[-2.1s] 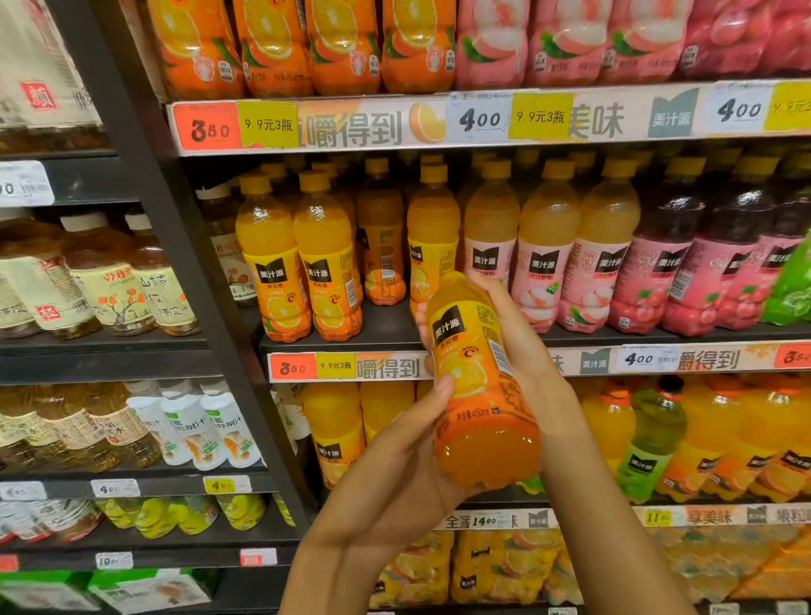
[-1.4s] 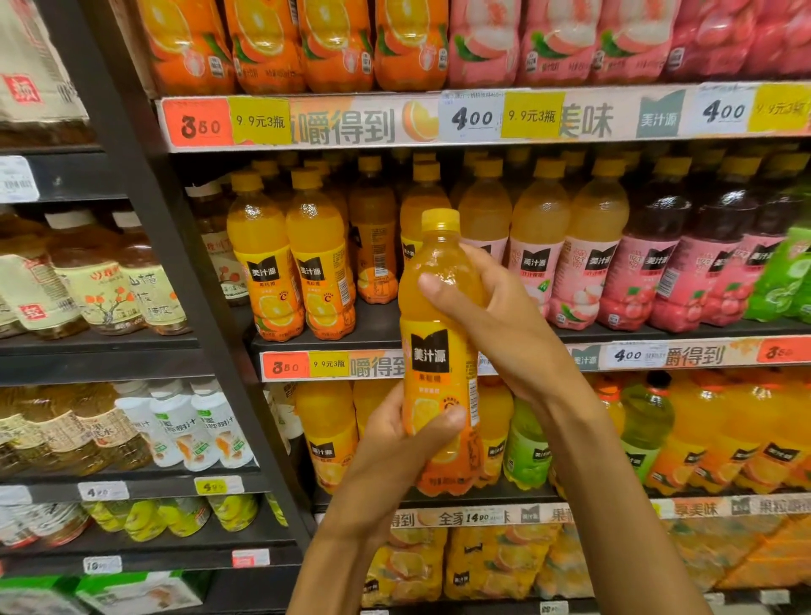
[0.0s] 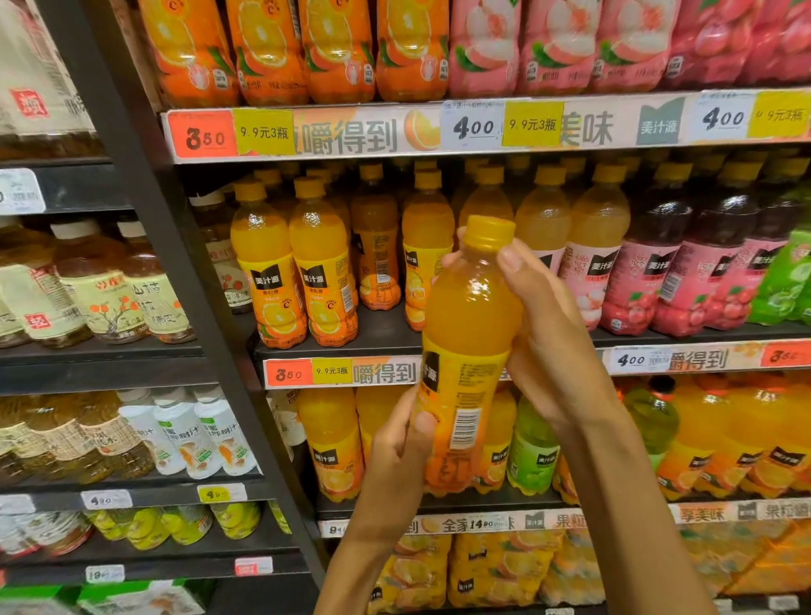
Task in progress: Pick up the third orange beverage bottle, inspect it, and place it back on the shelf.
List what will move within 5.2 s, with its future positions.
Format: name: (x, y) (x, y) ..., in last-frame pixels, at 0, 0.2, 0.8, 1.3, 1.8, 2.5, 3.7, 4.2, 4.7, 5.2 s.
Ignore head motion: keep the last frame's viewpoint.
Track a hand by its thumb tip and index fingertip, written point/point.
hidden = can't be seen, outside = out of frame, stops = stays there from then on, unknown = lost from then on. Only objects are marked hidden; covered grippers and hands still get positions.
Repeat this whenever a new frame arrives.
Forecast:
orange juice bottle with yellow cap: (464, 358) (469, 370) (460, 379) (440, 377) (445, 395) (459, 390) (461, 413) (448, 395) (440, 361) (425, 303)
left hand: (446, 409)/(465, 384) (433, 416)/(461, 403) (416, 384)/(484, 419) (412, 372)/(447, 372) (404, 384)/(464, 413) (415, 383)/(475, 406) (472, 411)/(481, 410) (434, 414)/(477, 418) (447, 401)/(448, 367) (442, 373)/(409, 315)
right hand: (489, 250)/(457, 233) (499, 250)/(455, 231) (475, 246)/(427, 247) (446, 254)/(415, 258) (442, 267)/(412, 283) (462, 251)/(434, 281) (439, 311)/(407, 333) (440, 286)/(415, 297) (446, 245)/(416, 248) (422, 232)/(411, 208)

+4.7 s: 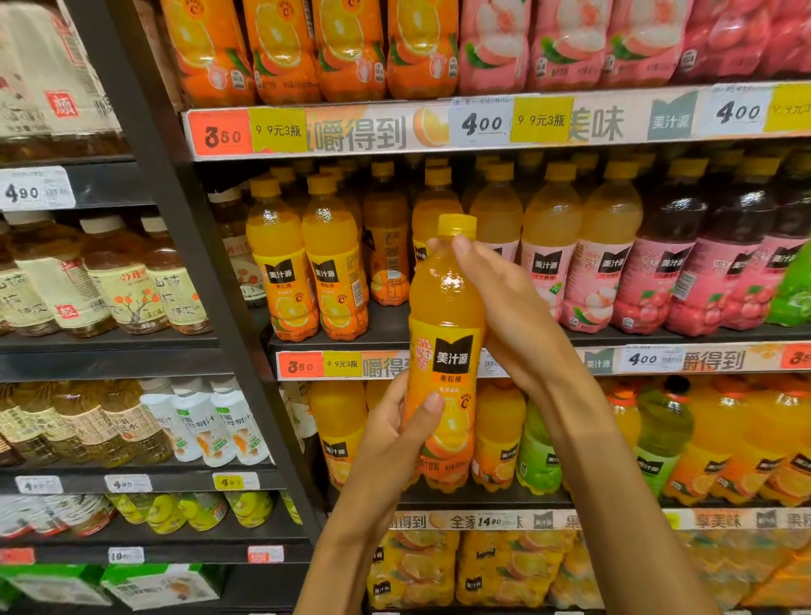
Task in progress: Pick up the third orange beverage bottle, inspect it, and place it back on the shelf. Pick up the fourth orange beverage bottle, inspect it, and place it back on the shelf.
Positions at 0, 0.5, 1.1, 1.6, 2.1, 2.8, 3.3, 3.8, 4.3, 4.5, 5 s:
orange juice bottle with yellow cap: (445, 353) (432, 297) (400, 276) (395, 263) (391, 259) stops
orange juice bottle with yellow cap: (433, 222) (433, 222) (433, 222) (433, 222) (433, 222) (433, 222) (438, 249) (464, 290) (448, 340) (453, 339) (449, 330)
left hand: (451, 392)/(454, 360) (449, 366)/(417, 309) (414, 338)/(377, 295) (410, 324)/(377, 294) (408, 317)/(368, 294) (409, 326)/(385, 299) (413, 335)/(411, 307) (478, 386)/(453, 325) (463, 400)/(466, 375) (476, 422)/(471, 386) (429, 376)/(457, 366)
right hand: (453, 239)/(424, 242) (429, 227)/(418, 204) (400, 220)/(390, 202) (383, 243)/(415, 183) (381, 248)/(405, 207) (423, 211)/(443, 212) (422, 234)/(456, 194) (487, 216)/(498, 185) (471, 250)/(432, 252) (478, 251)/(429, 250) (480, 229)/(449, 231)

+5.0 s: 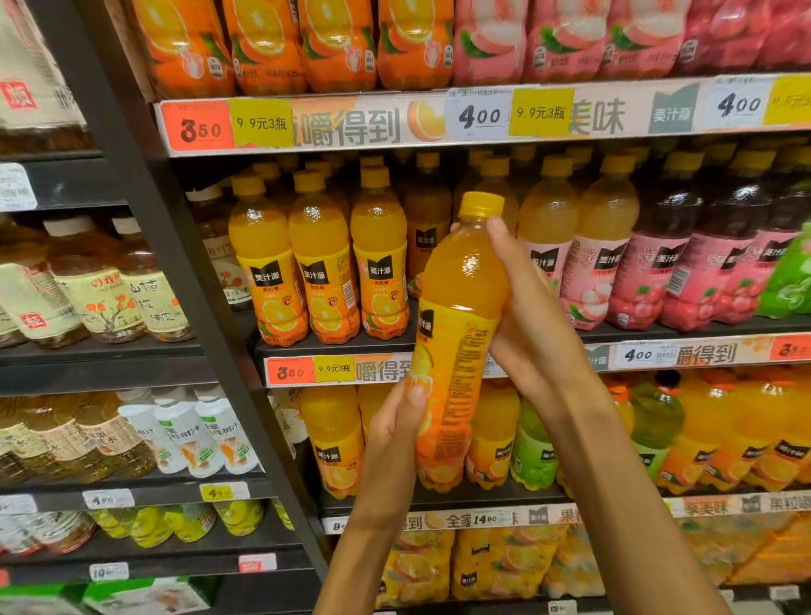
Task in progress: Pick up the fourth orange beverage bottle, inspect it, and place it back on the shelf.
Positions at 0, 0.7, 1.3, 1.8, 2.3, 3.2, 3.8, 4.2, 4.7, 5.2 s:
orange juice bottle with yellow cap: (457, 340) (468, 370) (462, 410) (476, 461) (478, 451) (481, 413) (479, 418) (462, 411) (466, 399) (457, 379)
left hand: (431, 384)/(457, 371) (430, 377)/(465, 380) (448, 416)/(478, 414) (462, 456)/(510, 444) (472, 485)/(491, 473) (437, 415)/(456, 392) (465, 433)/(492, 426) (431, 410)/(481, 400) (432, 410)/(475, 406) (405, 390)/(467, 393)
right hand: (482, 228)/(448, 231) (480, 242)/(440, 261) (477, 274)/(438, 297) unknown

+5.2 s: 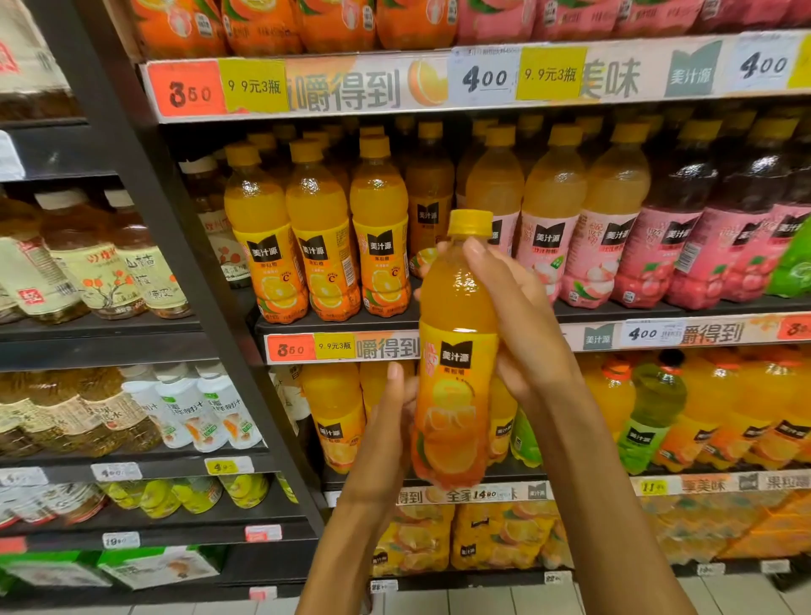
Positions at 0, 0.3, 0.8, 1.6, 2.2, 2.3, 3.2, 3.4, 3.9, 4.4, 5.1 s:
orange juice bottle with yellow cap: (457, 350) (453, 352) (468, 333) (466, 351) (463, 373) (463, 373) (469, 349) (482, 360) (498, 360) (475, 356) (463, 355)
left hand: (405, 366)/(468, 369) (417, 360)/(483, 384) (434, 365)/(477, 363) (441, 373)/(494, 377) (444, 373)/(508, 380) (449, 375)/(506, 380) (475, 394)/(464, 348) (485, 405)/(462, 350) (473, 410)/(485, 365) (426, 367)/(486, 386) (420, 367)/(471, 370)
right hand: (463, 244)/(433, 248) (479, 236)/(442, 239) (469, 229)/(449, 241) (473, 233)/(440, 251) (439, 284)/(428, 304) (440, 288)/(424, 315) (461, 329)/(444, 245) (472, 391)/(443, 283) (527, 263)/(458, 242) (497, 247)/(458, 237) (466, 246)/(437, 239)

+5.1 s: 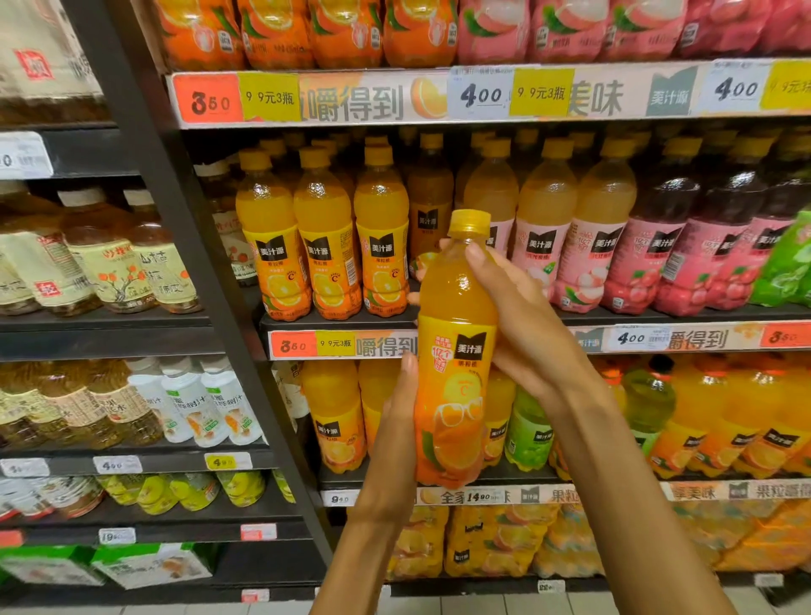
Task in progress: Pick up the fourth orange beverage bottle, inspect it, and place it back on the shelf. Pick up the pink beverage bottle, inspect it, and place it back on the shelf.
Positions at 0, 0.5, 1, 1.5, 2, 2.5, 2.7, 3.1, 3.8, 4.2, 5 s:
orange juice bottle with yellow cap: (456, 349) (476, 300) (448, 260) (442, 244) (440, 236) stops
pink-label peach drink bottle: (492, 203) (492, 203) (492, 203) (492, 203) (492, 203) (492, 203) (492, 203) (490, 230) (506, 276) (489, 324) (557, 318)
left hand: (416, 358)/(464, 365) (491, 375)/(457, 324) (461, 314)/(423, 281) (456, 307)/(416, 292) (457, 297)/(412, 271) (457, 306)/(418, 270) (459, 308)/(443, 275) (477, 310)/(458, 271) (514, 350)/(493, 301) (481, 357)/(499, 342) (521, 325)/(562, 344)
right hand: (460, 247)/(434, 241) (465, 247)/(470, 222) (437, 212)/(437, 187) (425, 194)/(457, 177) (437, 219)/(465, 186) (481, 180)/(501, 165) (482, 178)/(487, 189) (477, 178)/(512, 154) (524, 172)/(510, 187) (503, 223)/(478, 233) (563, 213)/(538, 236)

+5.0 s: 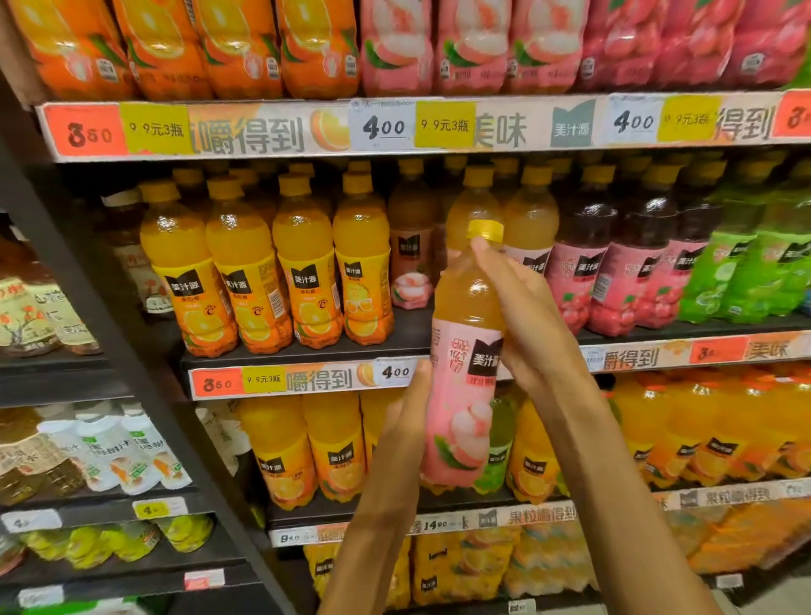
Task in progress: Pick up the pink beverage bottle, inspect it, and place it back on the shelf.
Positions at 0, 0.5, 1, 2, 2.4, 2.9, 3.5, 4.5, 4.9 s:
pink-label peach drink bottle: (466, 355) (541, 376) (543, 386) (491, 399) (478, 398) (454, 361) (478, 303) (500, 340) (501, 346)
left hand: (431, 364)/(480, 379) (494, 369)/(544, 385) (507, 362)/(578, 396) (483, 389)/(537, 395) (465, 371)/(500, 368) (446, 407)/(489, 386) (496, 395)/(465, 336) (510, 427)/(477, 361) (463, 392)/(494, 386)
right hand: (471, 245)/(447, 270) (532, 249)/(498, 271) (526, 250)/(490, 273) (469, 287)/(445, 311) (450, 316)/(430, 340) (458, 227)/(429, 257) (481, 270)/(456, 207) (501, 271)/(472, 261) (528, 243)/(466, 238)

